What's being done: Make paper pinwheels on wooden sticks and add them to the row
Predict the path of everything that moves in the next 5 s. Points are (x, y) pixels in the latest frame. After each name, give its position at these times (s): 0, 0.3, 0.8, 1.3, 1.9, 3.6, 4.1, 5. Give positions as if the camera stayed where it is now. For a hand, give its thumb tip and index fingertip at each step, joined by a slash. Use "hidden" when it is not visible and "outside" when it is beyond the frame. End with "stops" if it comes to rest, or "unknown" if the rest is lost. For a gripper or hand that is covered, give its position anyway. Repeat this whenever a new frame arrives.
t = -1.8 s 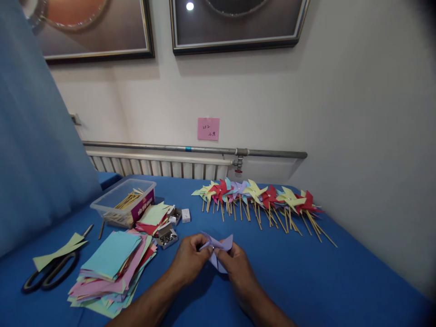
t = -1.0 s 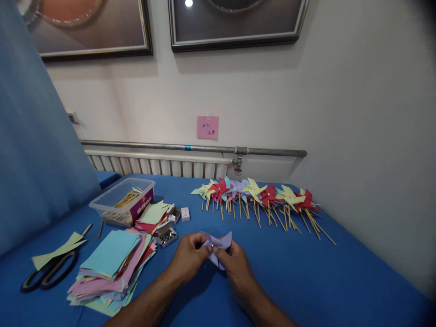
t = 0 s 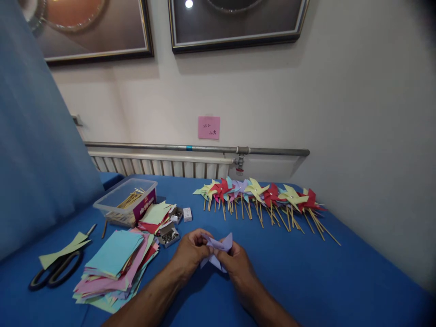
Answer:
thin wooden stick: hidden hidden hidden hidden hidden hidden (188, 211) (205, 236)
left hand: (217, 250)/(212, 240) (217, 250)/(212, 240) (217, 250)/(213, 242) (216, 249)/(213, 242) (211, 245)/(212, 242) (135, 193)/(132, 196) (185, 214)/(189, 218) (203, 241)/(205, 244)

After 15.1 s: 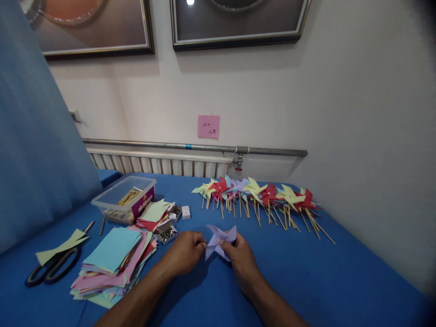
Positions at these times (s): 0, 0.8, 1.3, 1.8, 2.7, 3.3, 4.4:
lavender paper pinwheel: (219, 241) (223, 240) (223, 239) (222, 240) (221, 237) (223, 238) (219, 230)
thin wooden stick: hidden (208, 246) (209, 246) (209, 245) (208, 243) (209, 247) (202, 254)
right hand: (219, 238)/(221, 236) (222, 237)/(223, 234) (221, 237)/(222, 235) (221, 238)/(223, 237) (221, 234)/(219, 228) (221, 236)/(222, 231) (230, 223)/(225, 230)

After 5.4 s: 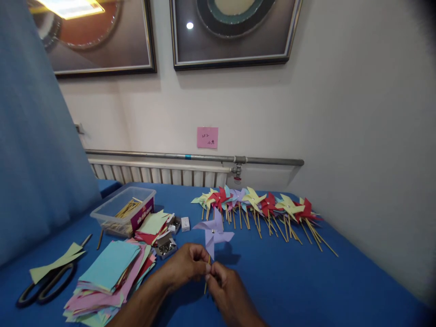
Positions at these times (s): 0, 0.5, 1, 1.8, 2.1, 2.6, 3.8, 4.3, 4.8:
lavender paper pinwheel: (213, 232) (211, 232) (212, 231) (215, 229) (216, 228) (217, 227) (216, 227) (219, 224) (226, 220)
thin wooden stick: (208, 266) (208, 265) (209, 264) (211, 260) (212, 259) (213, 258) (212, 258) (217, 253) (218, 248)
left hand: (211, 270)/(207, 266) (208, 273)/(207, 269) (210, 271)/(206, 269) (216, 263)/(207, 272) (218, 262)/(206, 271) (217, 259)/(207, 269) (215, 262)/(207, 264) (216, 257)/(207, 264) (220, 267)/(210, 271)
right hand: (204, 274)/(205, 284) (206, 277)/(204, 285) (205, 277)/(205, 285) (206, 271)/(209, 282) (207, 269)/(209, 281) (206, 268)/(210, 279) (204, 265)/(209, 277) (209, 255)/(215, 268) (211, 254)/(215, 268)

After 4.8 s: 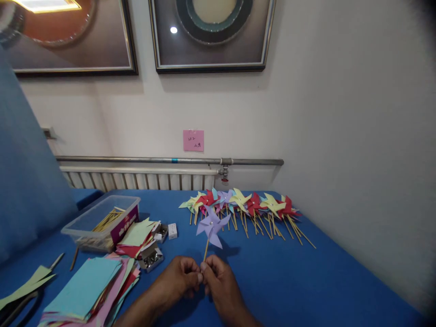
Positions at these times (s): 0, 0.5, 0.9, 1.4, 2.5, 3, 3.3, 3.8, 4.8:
lavender paper pinwheel: (213, 224) (210, 222) (211, 222) (216, 219) (224, 198) stops
thin wooden stick: (206, 253) (205, 253) (205, 252) (210, 249) (225, 213) (225, 217) stops
left hand: (207, 274)/(198, 279) (209, 264)/(196, 277) (209, 267)/(198, 279) (201, 274)/(200, 282) (198, 277)/(201, 281) (198, 277)/(201, 282) (198, 277)/(200, 282) (199, 278)/(201, 282) (193, 261)/(192, 275)
right hand: (199, 260)/(203, 275) (199, 262)/(203, 268) (199, 262)/(205, 269) (206, 257)/(209, 263) (228, 219)/(227, 223) (226, 225)/(229, 229) (228, 228)/(229, 230) (229, 225)/(229, 225) outside

